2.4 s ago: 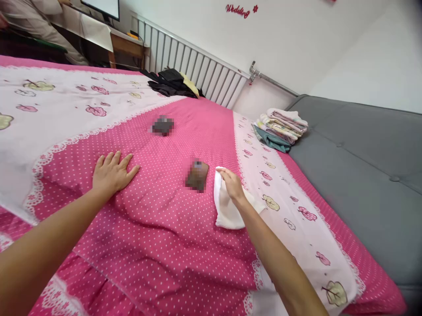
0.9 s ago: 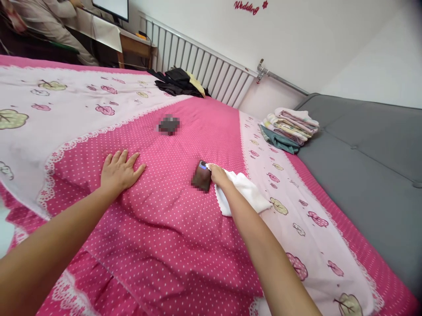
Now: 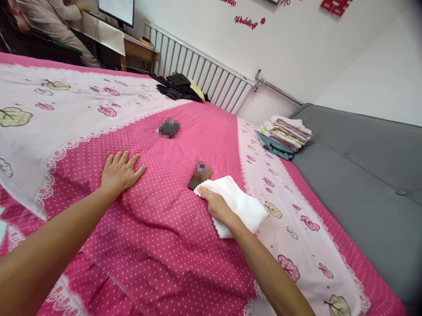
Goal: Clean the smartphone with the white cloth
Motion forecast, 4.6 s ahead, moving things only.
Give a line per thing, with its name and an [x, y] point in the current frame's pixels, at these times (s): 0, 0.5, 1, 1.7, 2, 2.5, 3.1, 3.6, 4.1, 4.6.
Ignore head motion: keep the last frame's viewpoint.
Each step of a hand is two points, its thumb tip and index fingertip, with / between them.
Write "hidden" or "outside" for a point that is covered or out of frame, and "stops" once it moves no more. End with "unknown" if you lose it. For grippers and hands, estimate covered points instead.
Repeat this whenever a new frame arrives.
white cloth: [235, 205] [232, 195] [230, 199] [236, 205] [238, 202] [238, 198] [236, 205] [237, 202] [239, 195] [237, 201]
right hand: [207, 200]/[195, 190] [200, 180]/[190, 171] [196, 192]/[186, 182] [209, 194]/[201, 182] [210, 182]/[204, 173] [212, 177]/[204, 169] [206, 203]/[197, 191] [209, 182]/[202, 173] [209, 175]/[204, 168] [209, 185]/[202, 175]

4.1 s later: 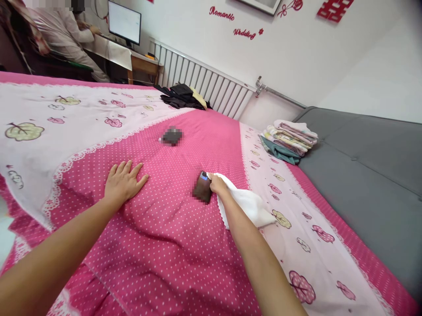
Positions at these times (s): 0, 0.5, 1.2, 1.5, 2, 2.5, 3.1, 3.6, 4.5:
white cloth: [244, 204] [242, 210] [237, 212] [234, 206] [234, 204] [236, 212] [241, 208] [241, 205] [236, 210]
right hand: [213, 182]/[207, 175] [213, 193]/[205, 183] [204, 209]/[193, 195] [199, 194]/[188, 185] [199, 194]/[189, 183] [206, 218]/[193, 200] [210, 193]/[202, 180] [213, 185]/[206, 175] [206, 211]/[190, 196]

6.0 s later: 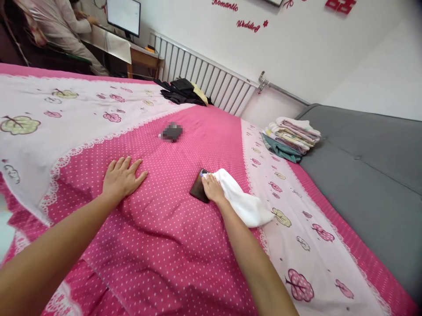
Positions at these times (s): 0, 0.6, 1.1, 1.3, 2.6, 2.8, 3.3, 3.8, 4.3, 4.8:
right hand: [203, 178]/[207, 175] [202, 190]/[205, 183] [215, 194]/[211, 179] [213, 193]/[213, 177] [210, 186]/[205, 183] [212, 190]/[205, 186] [214, 181]/[208, 173] [213, 192]/[201, 183] [203, 187]/[192, 180] [202, 197]/[189, 188]

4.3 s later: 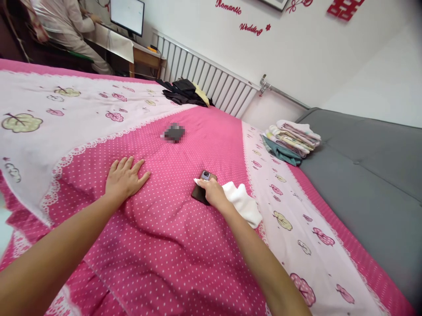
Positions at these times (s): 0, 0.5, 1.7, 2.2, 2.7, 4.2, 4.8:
right hand: [206, 188]/[195, 180] [205, 198]/[192, 188] [215, 200]/[204, 187] [207, 197]/[195, 190] [204, 173]/[203, 174] [206, 170]/[209, 173] [211, 175]/[211, 176]

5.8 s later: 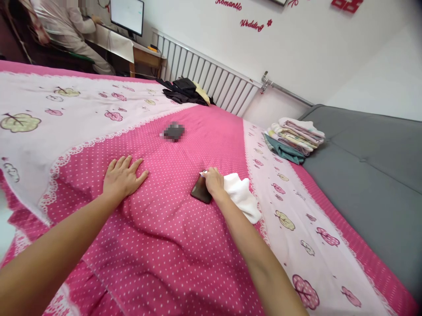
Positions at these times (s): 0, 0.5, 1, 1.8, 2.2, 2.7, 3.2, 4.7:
white cloth: [240, 195] [241, 195] [242, 199] [245, 207] [245, 207] [245, 205] [245, 213] [242, 204]
right hand: [204, 172]/[206, 174] [210, 169]/[211, 170] [210, 176]/[210, 176] [216, 183]/[212, 181] [211, 181]/[210, 180] [213, 179]/[213, 179] [204, 202]/[202, 201] [202, 178]/[203, 178]

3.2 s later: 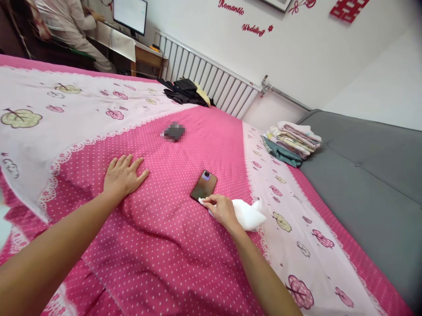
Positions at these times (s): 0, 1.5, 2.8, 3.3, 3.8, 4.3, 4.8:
white cloth: [244, 214] [241, 205] [239, 207] [241, 213] [240, 210] [247, 216] [247, 218]
right hand: [204, 202]/[201, 201] [202, 179]/[203, 178] [199, 179]/[199, 179] [201, 199]/[199, 198] [195, 195]/[195, 195] [208, 198]/[207, 199] [208, 197]/[210, 196]

